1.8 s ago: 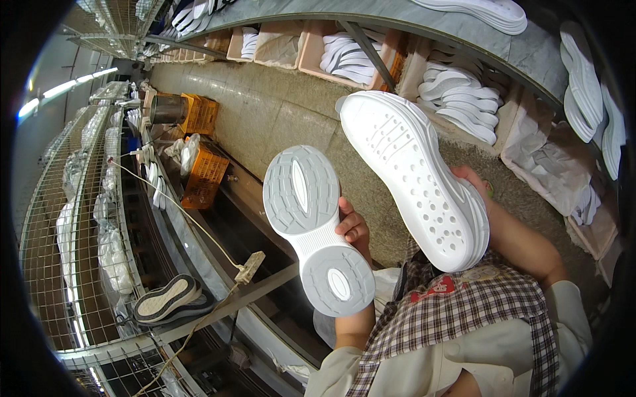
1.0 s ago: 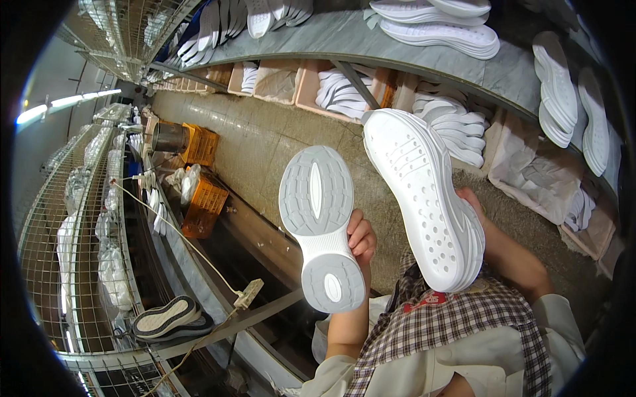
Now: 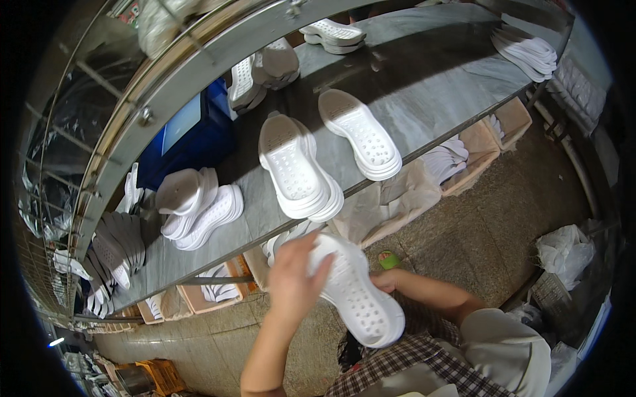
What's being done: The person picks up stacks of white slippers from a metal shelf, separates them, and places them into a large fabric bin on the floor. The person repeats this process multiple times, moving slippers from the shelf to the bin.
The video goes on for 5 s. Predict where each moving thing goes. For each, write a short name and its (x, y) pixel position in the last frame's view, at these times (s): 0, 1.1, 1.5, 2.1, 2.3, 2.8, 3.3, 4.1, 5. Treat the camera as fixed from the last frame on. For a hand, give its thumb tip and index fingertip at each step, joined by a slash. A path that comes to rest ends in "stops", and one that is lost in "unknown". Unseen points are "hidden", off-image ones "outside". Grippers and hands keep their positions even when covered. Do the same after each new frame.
stack of white shoe soles: (356, 290) (329, 304) (285, 214) (286, 188) (284, 191) (291, 179) (279, 186) hidden hidden
left hand: (327, 258)/(313, 235) (344, 359)/(323, 343) (288, 239)/(278, 235) (316, 202)/(318, 204) (315, 202)/(315, 207) (329, 207)/(329, 207) (341, 268)/(337, 267) (339, 342)/(331, 337) (336, 323)/(322, 318)
right hand: (355, 285)/(343, 284) (348, 282)/(351, 290) (296, 185)/(300, 181) (278, 177)/(259, 172) (272, 178)/(260, 173) (270, 171)/(271, 164) (273, 186)/(270, 172) (340, 308)/(340, 307) (303, 66)/(306, 66)

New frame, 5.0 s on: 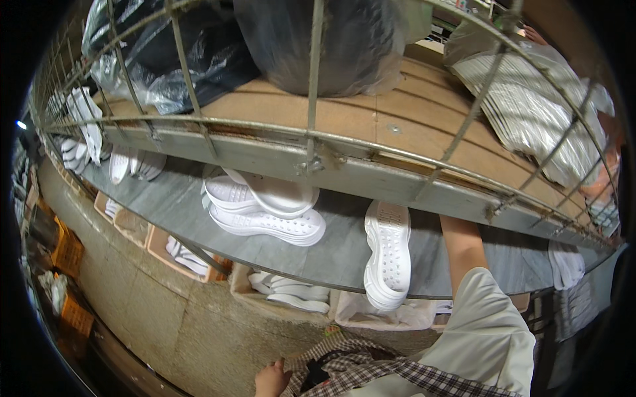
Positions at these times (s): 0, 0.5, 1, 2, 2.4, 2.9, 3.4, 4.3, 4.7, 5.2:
stack of four white shoe soles: hidden hidden (429, 174) (223, 394) (173, 365) (195, 377) (197, 376) (169, 379) (166, 383) (181, 371)
left hand: (293, 374)/(281, 361) (312, 376)/(301, 369) (289, 379)/(281, 372) outside/(221, 368) (175, 384)/(160, 367) (180, 379)/(190, 363) (182, 376)/(189, 359) outside/(174, 381) outside/(174, 385) (176, 396)/(168, 370)
right hand: (429, 161)/(428, 161) (422, 148)/(420, 150) (468, 175)/(456, 171) (331, 394)/(328, 355) outside/(238, 364) (194, 380)/(206, 348) (187, 386)/(200, 354) outside/(203, 383) outside/(213, 385) outside/(209, 376)

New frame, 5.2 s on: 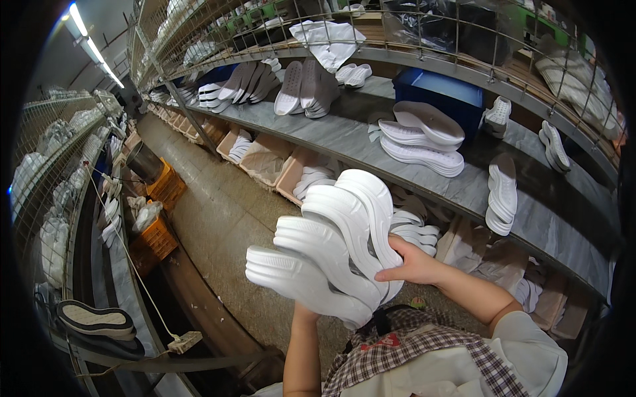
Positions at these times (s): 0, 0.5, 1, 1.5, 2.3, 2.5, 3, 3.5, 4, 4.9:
stack of four white shoe soles: (330, 248) (338, 248) (345, 260) (341, 272) (308, 297) (316, 295) (342, 272) (338, 280) (353, 274) (358, 294)
left hand: (307, 275)/(307, 253) (309, 273)/(308, 250) (305, 280)/(309, 257) (309, 282)/(319, 259) (287, 312)/(303, 288) (283, 313)/(299, 288) (266, 323)/(278, 299) (278, 309)/(297, 286) (273, 305)/(292, 287) (332, 282)/(337, 282)
right hand: (378, 279)/(369, 244) (379, 272)/(372, 238) (378, 272)/(372, 232) (389, 259)/(371, 252) (370, 284)/(345, 275) (365, 291)/(336, 286) (384, 274)/(352, 275) (382, 286)/(350, 277) (396, 277)/(365, 269) (371, 291)/(363, 279)

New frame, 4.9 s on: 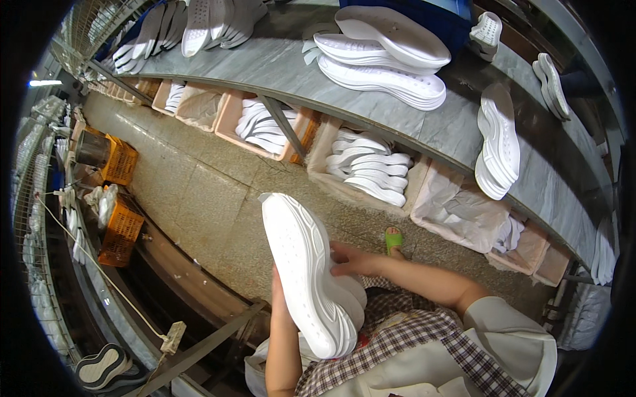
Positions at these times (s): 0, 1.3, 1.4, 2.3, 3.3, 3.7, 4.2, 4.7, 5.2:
stack of four white shoe soles: (313, 276) (348, 160) (348, 160) (349, 163) stops
pair of white soles with grey tread: (551, 86) (551, 86) (551, 86) (551, 86) hidden hidden (562, 132) (321, 241) (333, 263)
left hand: (281, 264)/(289, 253) (364, 176)/(355, 152) (364, 174)/(353, 152) (334, 291)/(326, 283) (345, 268)/(333, 254) (342, 271)/(329, 258) (337, 258)/(331, 239) (298, 232)/(310, 216) (323, 249)/(347, 235)
right hand: (328, 272)/(319, 246) (364, 170)/(365, 156) (362, 169)/(362, 153) (349, 164)/(353, 153) (551, 125)/(554, 125) (554, 120)/(553, 120) (586, 209)/(575, 180) (378, 308)/(373, 244) (343, 312)/(323, 254)

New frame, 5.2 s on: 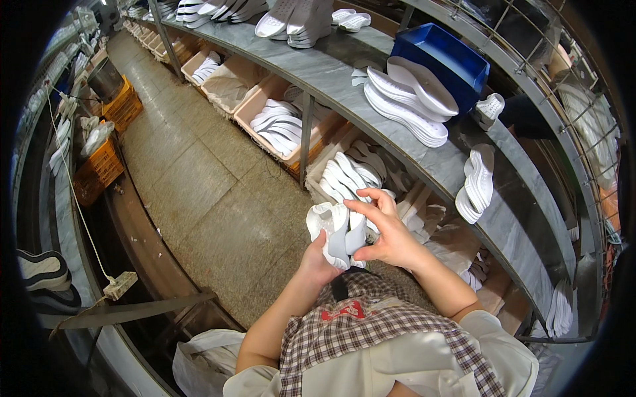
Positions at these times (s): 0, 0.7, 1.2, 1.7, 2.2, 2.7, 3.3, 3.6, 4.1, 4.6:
pair of white soles with grey tread: (336, 233) (318, 213) (316, 203) (314, 202) (353, 181) (282, 209) (282, 219) (301, 192) (518, 213) (502, 205)
left hand: (324, 225)/(349, 218) (298, 201)/(317, 193) (300, 203)/(309, 184) (298, 197)/(307, 182) (247, 218)/(279, 191) (274, 203)/(297, 192) (272, 211)/(293, 197) (297, 202)/(298, 181) (399, 234)/(398, 202) (385, 253)/(388, 230)
right hand: (350, 262)/(348, 205) (348, 223)/(339, 200) (340, 250)/(341, 205) (360, 216)/(339, 200) (401, 195)/(355, 183) (330, 243)/(316, 209) (327, 233)/(305, 218) (318, 247)/(348, 192) (528, 226)/(506, 213) (514, 210)/(507, 214)

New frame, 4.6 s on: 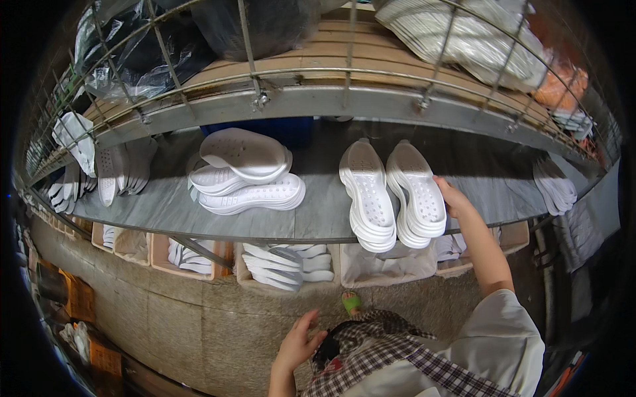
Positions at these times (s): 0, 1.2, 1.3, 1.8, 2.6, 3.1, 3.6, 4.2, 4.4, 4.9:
pair of white soles with grey tread: hidden (382, 114) (382, 149) (263, 345) (252, 351) (227, 352) (231, 348) (257, 309) (250, 319) (230, 368)
left hand: (327, 334)/(316, 312) (314, 343)/(301, 328) (308, 346)/(295, 330) (245, 352)/(251, 337) (236, 361)/(247, 343) (228, 370)/(226, 347) (216, 363)/(218, 346) (200, 382)/(215, 363) (204, 379)/(214, 357) (231, 375)/(242, 356)
right hand: (435, 175)/(432, 180) (431, 117)/(416, 124) (449, 154)/(422, 158) (282, 358)/(267, 328) (245, 353)/(238, 333) (259, 389)/(234, 360) (254, 367)/(240, 353) (285, 312)/(255, 318) (273, 343)/(245, 330) outside/(245, 392)

